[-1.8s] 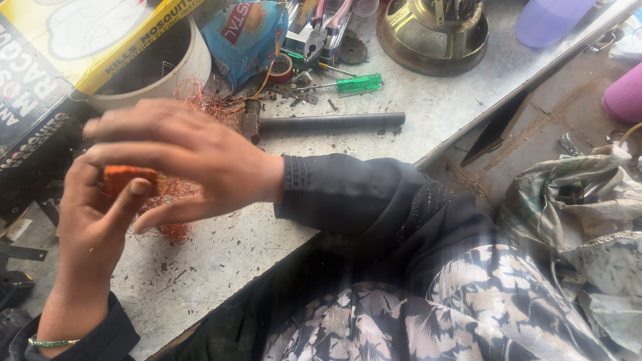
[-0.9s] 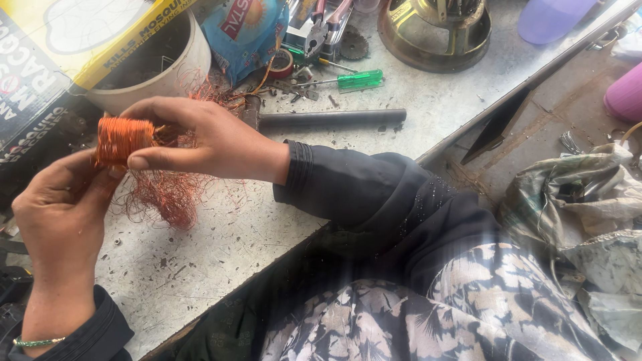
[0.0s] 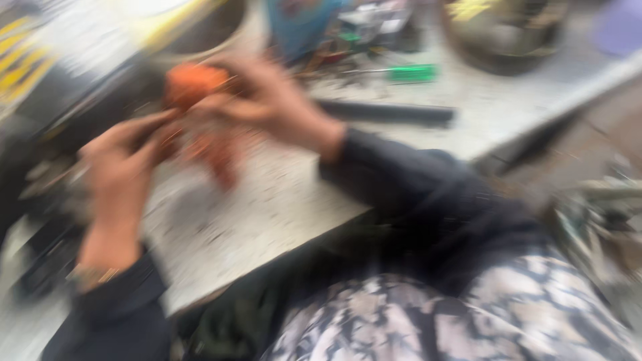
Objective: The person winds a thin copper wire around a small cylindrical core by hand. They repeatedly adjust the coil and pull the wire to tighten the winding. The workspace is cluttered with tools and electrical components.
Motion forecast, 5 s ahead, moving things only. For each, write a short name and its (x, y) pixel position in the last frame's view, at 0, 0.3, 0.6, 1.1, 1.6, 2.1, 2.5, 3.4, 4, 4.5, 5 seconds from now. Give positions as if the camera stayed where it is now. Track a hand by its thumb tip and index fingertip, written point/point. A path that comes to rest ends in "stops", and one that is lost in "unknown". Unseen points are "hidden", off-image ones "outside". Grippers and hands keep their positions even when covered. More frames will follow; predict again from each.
copper wire coil on a small core: (198, 86) (221, 61) (220, 53) (196, 98) (199, 123) (173, 113) (181, 114) (182, 120) (200, 127) (195, 131) (194, 143)
tangle of thin copper wire: (216, 155) (214, 133) (220, 133) (225, 153) (240, 178) stops
left hand: (166, 129)/(169, 116) (157, 122)/(161, 114) (187, 145)/(188, 131) (180, 133)/(146, 87) (211, 143)/(177, 103) (183, 134)/(162, 100) (191, 130)/(169, 110) (211, 138)/(163, 90) (208, 145)/(178, 95) (204, 152)/(182, 113) (214, 155)/(188, 119)
right hand: (205, 110)/(194, 63) (229, 68)/(224, 45) (228, 70)/(225, 37) (204, 132)/(198, 70) (221, 151)/(186, 93) (225, 93)/(209, 80) (196, 143)/(190, 118) (223, 107)/(216, 63) (218, 139)/(197, 105) (223, 115)/(209, 101) (206, 130)/(195, 114)

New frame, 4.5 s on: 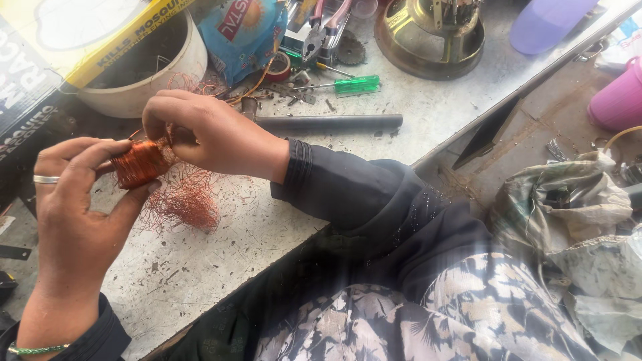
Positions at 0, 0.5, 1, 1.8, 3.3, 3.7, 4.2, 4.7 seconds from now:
copper wire coil on a small core: (141, 163) (142, 176) (94, 173) (156, 173) (119, 169) (112, 174) (108, 175) (93, 170)
left hand: (155, 184)/(123, 147) (166, 186)/(132, 152) (105, 180)/(90, 150) (169, 195)/(149, 155) (154, 188)/(112, 153) (155, 185)/(123, 153) (151, 182)/(106, 147) (136, 171)/(79, 157)
right hand: (172, 143)/(154, 131) (155, 161)/(139, 147) (161, 163)/(131, 124) (163, 113)/(145, 101) (149, 152)/(144, 139) (146, 135)/(135, 127) (171, 140)/(142, 134) (155, 235)/(105, 124)

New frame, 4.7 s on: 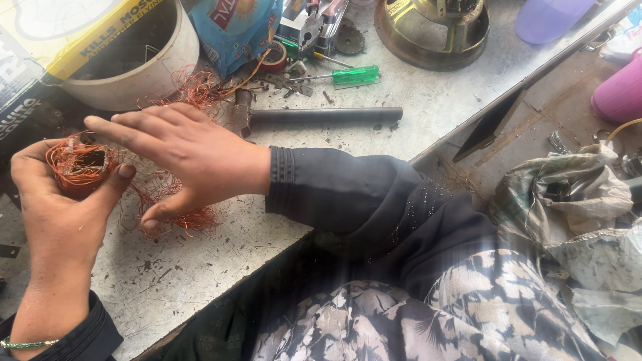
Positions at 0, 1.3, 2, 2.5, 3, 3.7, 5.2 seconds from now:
copper wire coil on a small core: (81, 166) (100, 184) (102, 160) (101, 158) (100, 161) (111, 170) (118, 158)
left hand: (127, 167)/(67, 153) (148, 186)/(62, 162) (118, 190)/(73, 137) (78, 179)/(79, 140) (87, 186)/(70, 153) (144, 191)/(100, 149) (121, 181)/(84, 128)
right hand: (147, 234)/(92, 119) (134, 219)/(73, 148) (124, 182)/(102, 129) (121, 181)/(107, 131) (123, 183)/(106, 131) (125, 182)/(100, 134) (136, 180)/(97, 132)

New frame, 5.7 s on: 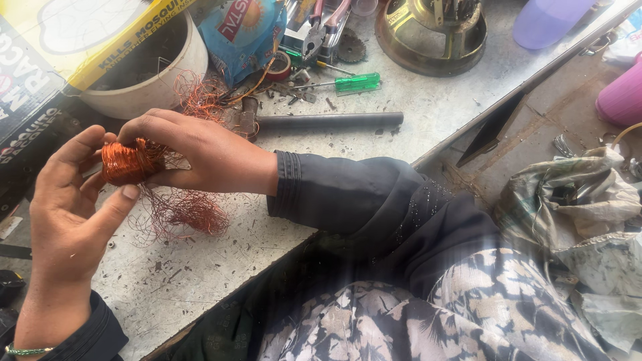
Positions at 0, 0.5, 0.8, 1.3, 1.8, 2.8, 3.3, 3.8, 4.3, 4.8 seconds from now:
copper wire coil on a small core: (130, 161) (130, 169) (129, 171) (115, 180) (111, 169) (125, 177) (111, 167) (103, 164) (115, 172) (118, 167)
left hand: (137, 188)/(99, 133) (145, 191)/(120, 141) (144, 190)/(121, 150) (141, 188)/(116, 155) (125, 181)/(100, 147) (155, 182)/(120, 154) (141, 183)/(111, 148) (120, 173)/(94, 140) (146, 185)/(119, 149) (145, 178)/(114, 145)
right hand: (151, 187)/(120, 137) (147, 194)/(131, 146) (146, 196)/(133, 146) (131, 208)/(83, 173) (133, 186)/(97, 144) (154, 169)/(113, 151) (169, 124)/(151, 111) (133, 190)/(96, 140) (147, 179)/(123, 147) (153, 173)/(163, 161)

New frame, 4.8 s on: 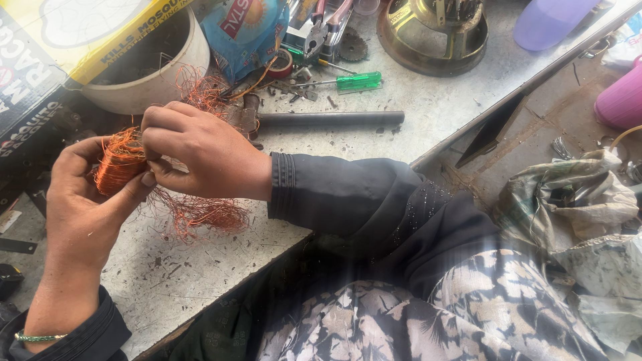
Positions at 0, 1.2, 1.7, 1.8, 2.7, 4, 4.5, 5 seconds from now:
copper wire coil on a small core: (121, 164) (80, 158) (137, 163) (141, 163) (121, 166) (133, 157) (128, 157) (133, 157)
left hand: (148, 176)/(117, 142) (117, 160)/(62, 130) (164, 170)/(126, 145) (167, 173)/(128, 147) (154, 181)/(126, 139) (157, 174)/(111, 141) (154, 174)/(106, 140) (159, 176)/(128, 138)
right hand: (156, 170)/(166, 158) (166, 137)/(130, 124) (195, 153)/(174, 145) (193, 149)/(174, 142) (150, 171)/(112, 143) (177, 155)/(133, 133) (155, 152)/(144, 117) (177, 134)/(174, 130)

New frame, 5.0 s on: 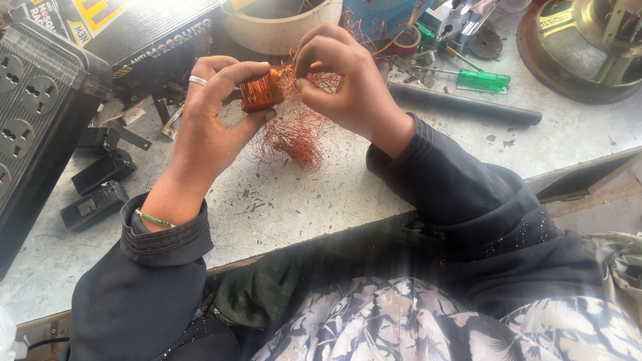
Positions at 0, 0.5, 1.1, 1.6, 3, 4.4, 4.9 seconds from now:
left hand: (274, 115)/(266, 70) (266, 122)/(273, 84) (267, 116)/(270, 80) (261, 108)/(266, 75) (253, 113)/(259, 79) (260, 115)/(267, 73) (258, 115)/(267, 72)
right hand: (302, 81)/(303, 76) (328, 64)/(307, 59) (304, 91)/(308, 82) (313, 77)/(317, 73) (284, 77)/(287, 66) (316, 56)/(302, 33) (289, 85)/(285, 75)

